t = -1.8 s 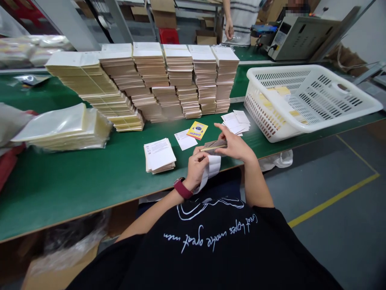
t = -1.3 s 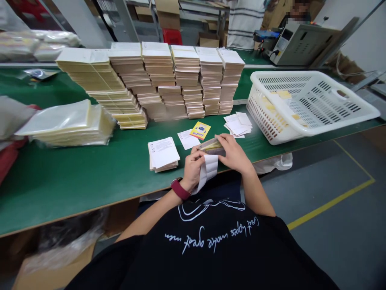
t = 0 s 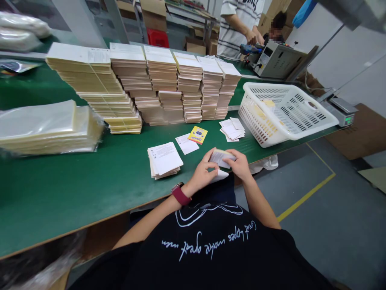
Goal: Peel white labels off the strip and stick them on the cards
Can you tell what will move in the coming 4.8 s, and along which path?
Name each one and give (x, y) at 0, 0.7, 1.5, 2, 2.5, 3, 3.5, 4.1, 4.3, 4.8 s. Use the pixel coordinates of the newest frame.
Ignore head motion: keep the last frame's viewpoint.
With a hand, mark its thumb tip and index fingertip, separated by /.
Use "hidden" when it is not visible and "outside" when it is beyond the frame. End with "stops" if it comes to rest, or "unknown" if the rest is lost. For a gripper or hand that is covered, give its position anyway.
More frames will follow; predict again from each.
white label strip: (221, 175) (217, 178) (215, 179) (213, 178) (213, 170) (216, 163) (216, 166) (219, 165) stops
bunch of yellow-and-white cards: (223, 158) (233, 126) (226, 126) (221, 127) (215, 145) (217, 142) (221, 147) (220, 149) (221, 145) (221, 145)
loose pile of white cards: (232, 130) (232, 130) (232, 130) (220, 133) hidden hidden hidden hidden hidden hidden
left hand: (217, 171)/(219, 175) (212, 177)/(214, 181) (210, 180)/(213, 182) (208, 177)/(211, 181) (210, 162)/(213, 164) (213, 152)/(213, 152) (214, 157)/(214, 159) (215, 158)/(218, 161) (218, 156)/(219, 158) (218, 155)/(219, 157)
right hand: (225, 156)/(225, 151) (230, 126)/(238, 126) unknown

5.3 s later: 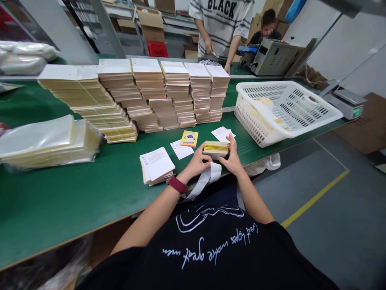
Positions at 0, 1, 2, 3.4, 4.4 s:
right hand: (218, 157)/(227, 135) (219, 159)/(220, 144) (223, 164)/(221, 155) (225, 146)/(223, 147) (225, 155)/(223, 157)

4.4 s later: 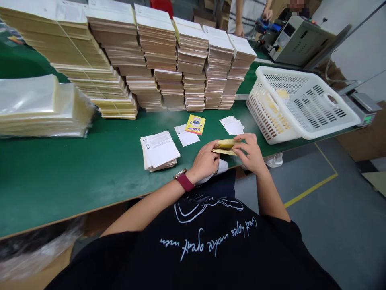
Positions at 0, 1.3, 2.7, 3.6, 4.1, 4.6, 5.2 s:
bunch of yellow-and-white cards: (227, 147) (227, 151) (220, 157) (221, 159) (222, 158) (220, 150) (223, 155)
white card with yellow face: hidden (253, 125) (216, 141) (226, 151) hidden hidden hidden
white card with yellow face: hidden (220, 130) (220, 130) (220, 130) (203, 133) (223, 140) (226, 146)
left hand: (217, 159)/(220, 162) (216, 158)/(220, 160) (208, 162)/(215, 164) (209, 159)/(213, 162) (211, 160)/(215, 162) (212, 158)/(215, 160) (216, 165)/(219, 168)
right hand: (236, 149)/(233, 150) (259, 128)/(264, 115) (221, 143)/(224, 128) (220, 141)/(217, 139) (207, 134)/(207, 127) (223, 156)/(222, 146) (223, 162)/(232, 145)

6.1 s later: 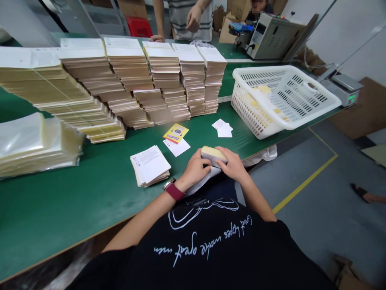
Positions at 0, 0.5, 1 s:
bunch of yellow-and-white cards: (213, 155) (214, 150) (219, 141)
right hand: (217, 160)/(215, 147) (218, 155)/(217, 146) (220, 147)/(221, 140)

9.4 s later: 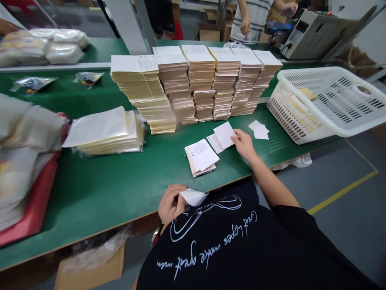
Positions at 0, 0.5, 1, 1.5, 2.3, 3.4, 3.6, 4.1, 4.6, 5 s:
white label strip: (193, 197) (193, 197) (218, 188) (206, 186) (216, 188) (215, 181) (210, 179) (209, 179) (210, 180) (211, 183)
yellow picture card: (225, 135) (215, 144) (239, 154) stops
white printed card: (215, 143) (215, 147) (240, 158) (240, 158) (240, 158) (240, 158) hidden hidden hidden hidden
small white label: hidden hidden hidden hidden (223, 148) (245, 126) (209, 132) (202, 135) (212, 126) (221, 119)
small white label: hidden hidden hidden hidden (220, 182) (235, 151) (208, 157) (205, 157) (208, 159) (209, 160)
left hand: (184, 194)/(187, 193) (181, 188)/(184, 188) (207, 183)/(208, 186) (204, 189)/(208, 182) (219, 190)/(214, 181) (213, 187)/(197, 192) (204, 183)/(200, 184) (203, 181)/(202, 182) (204, 180)/(203, 181) (203, 182)/(204, 184)
right hand: (233, 137)/(228, 132) (218, 143)/(205, 134) (232, 185)/(228, 168) (211, 188)/(207, 183) (221, 185)/(226, 156) (233, 152)/(245, 132) (213, 151)/(214, 134) (210, 153)/(206, 137) (209, 150)/(211, 130) (213, 150)/(217, 127)

